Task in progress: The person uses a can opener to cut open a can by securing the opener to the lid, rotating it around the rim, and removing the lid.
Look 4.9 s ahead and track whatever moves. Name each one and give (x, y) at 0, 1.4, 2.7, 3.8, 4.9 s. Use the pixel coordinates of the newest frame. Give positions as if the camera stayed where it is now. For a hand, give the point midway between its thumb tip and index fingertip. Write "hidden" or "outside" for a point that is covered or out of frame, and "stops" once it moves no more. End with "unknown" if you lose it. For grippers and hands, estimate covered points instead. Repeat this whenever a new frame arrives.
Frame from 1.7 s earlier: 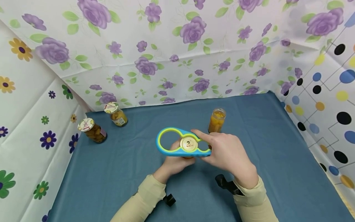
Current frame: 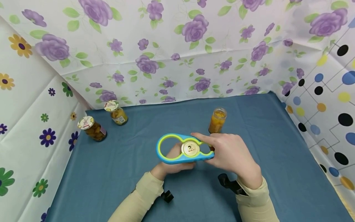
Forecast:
blue and green jar opener: (185, 149) (185, 152) (187, 150) (191, 147) (208, 136)
slim glass jar of orange fruit: (189, 152) (190, 154) (189, 152) (186, 149) (193, 124)
small gold jar lid: (190, 149) (191, 152) (192, 151) (197, 148) (214, 138)
left hand: (195, 155) (195, 160) (196, 159) (196, 152) (197, 123)
right hand: (196, 146) (197, 149) (199, 148) (202, 145) (217, 137)

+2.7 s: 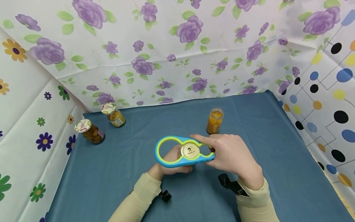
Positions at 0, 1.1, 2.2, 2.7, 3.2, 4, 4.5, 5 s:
blue and green jar opener: (184, 151) (188, 148) (205, 136) (212, 131) (211, 131) (206, 135) (204, 137) (203, 137)
slim glass jar of orange fruit: (185, 153) (182, 149) (190, 125) stops
small gold jar lid: (190, 151) (194, 148) (211, 138) (217, 133) (217, 133) (212, 137) (209, 138) (209, 138)
left hand: (194, 159) (193, 152) (195, 124) (193, 121) (192, 121) (189, 121) (178, 125) (165, 122)
right hand: (196, 148) (199, 146) (213, 137) (219, 134) (219, 134) (214, 136) (212, 137) (211, 138)

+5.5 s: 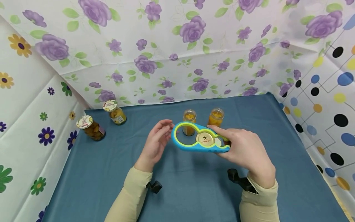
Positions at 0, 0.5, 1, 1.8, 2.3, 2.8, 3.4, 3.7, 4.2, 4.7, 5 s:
blue and green jar opener: (200, 138) (198, 140) (195, 143) (192, 146) (190, 149) (192, 148) (196, 144) (201, 140) (209, 135) (215, 133) (216, 133)
small gold jar lid: (205, 139) (203, 141) (201, 143) (197, 147) (195, 149) (197, 148) (195, 144) (192, 142) (190, 138) (189, 141) (188, 141)
left hand: (169, 124) (187, 133) (192, 139) (193, 141) (193, 141) (194, 141) (192, 139) (190, 137) (189, 135) (189, 136) (189, 138)
right hand: (209, 138) (207, 139) (205, 141) (200, 143) (201, 145) (203, 144) (206, 142) (210, 140) (218, 137) (223, 135) (223, 135)

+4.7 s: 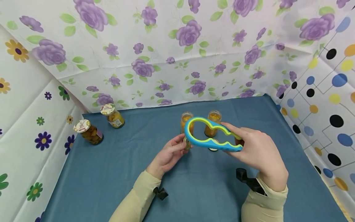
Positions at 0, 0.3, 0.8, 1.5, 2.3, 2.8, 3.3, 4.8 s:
blue and green jar opener: (212, 135) (213, 135) (214, 135) (215, 135) (212, 136) (212, 136) (211, 137) (188, 148)
left hand: (187, 138) (187, 140) (187, 142) (189, 146) (190, 148) (189, 148) (189, 147) (112, 116)
right hand: (220, 137) (221, 137) (221, 137) (221, 137) (219, 138) (218, 138) (218, 138) (197, 145)

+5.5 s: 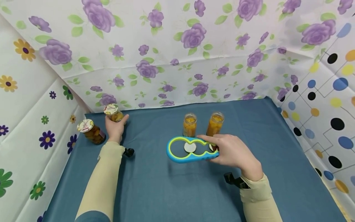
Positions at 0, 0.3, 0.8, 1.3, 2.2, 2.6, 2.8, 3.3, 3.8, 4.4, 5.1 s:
blue and green jar opener: (192, 149) (192, 149) (194, 149) (194, 150) (194, 141) (196, 140) (194, 140) (189, 146) (184, 148) (182, 149) (181, 148)
wide glass jar of yellow fruit: (116, 116) (116, 116) (117, 117) (117, 121) (153, 136) (161, 139) (165, 142) (179, 149) (186, 154) stops
white patterned jar lid: (111, 109) (111, 109) (112, 111) (112, 114) (146, 128) (156, 130) (162, 134) (179, 144) (188, 149) stops
left hand: (119, 113) (120, 114) (119, 116) (120, 119) (160, 133) (166, 135) (172, 138) (184, 146) (189, 150) stops
right hand: (200, 148) (201, 148) (202, 149) (202, 149) (203, 140) (204, 140) (203, 140) (197, 143) (193, 144) (189, 149) (191, 149)

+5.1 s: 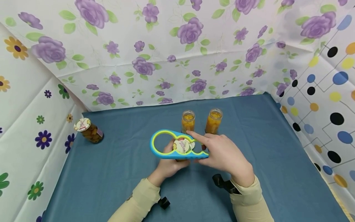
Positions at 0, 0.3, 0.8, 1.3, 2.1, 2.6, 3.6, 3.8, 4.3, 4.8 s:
blue and green jar opener: (179, 146) (179, 146) (180, 146) (179, 149) (179, 152) (179, 152) (179, 152) (180, 150) (189, 133) (193, 129)
wide glass jar of yellow fruit: (182, 151) (181, 151) (182, 152) (181, 154) (181, 156) (182, 156) (182, 155) (182, 154) (175, 146) (163, 134)
white patterned jar lid: (183, 146) (182, 146) (183, 147) (183, 149) (183, 152) (183, 152) (183, 152) (184, 150) (193, 134) (196, 130)
left hand: (186, 148) (186, 148) (187, 150) (186, 153) (185, 158) (185, 158) (187, 158) (187, 155) (180, 147) (169, 134)
right hand: (189, 147) (190, 147) (190, 148) (190, 150) (190, 152) (191, 151) (191, 151) (192, 149) (199, 136) (203, 134)

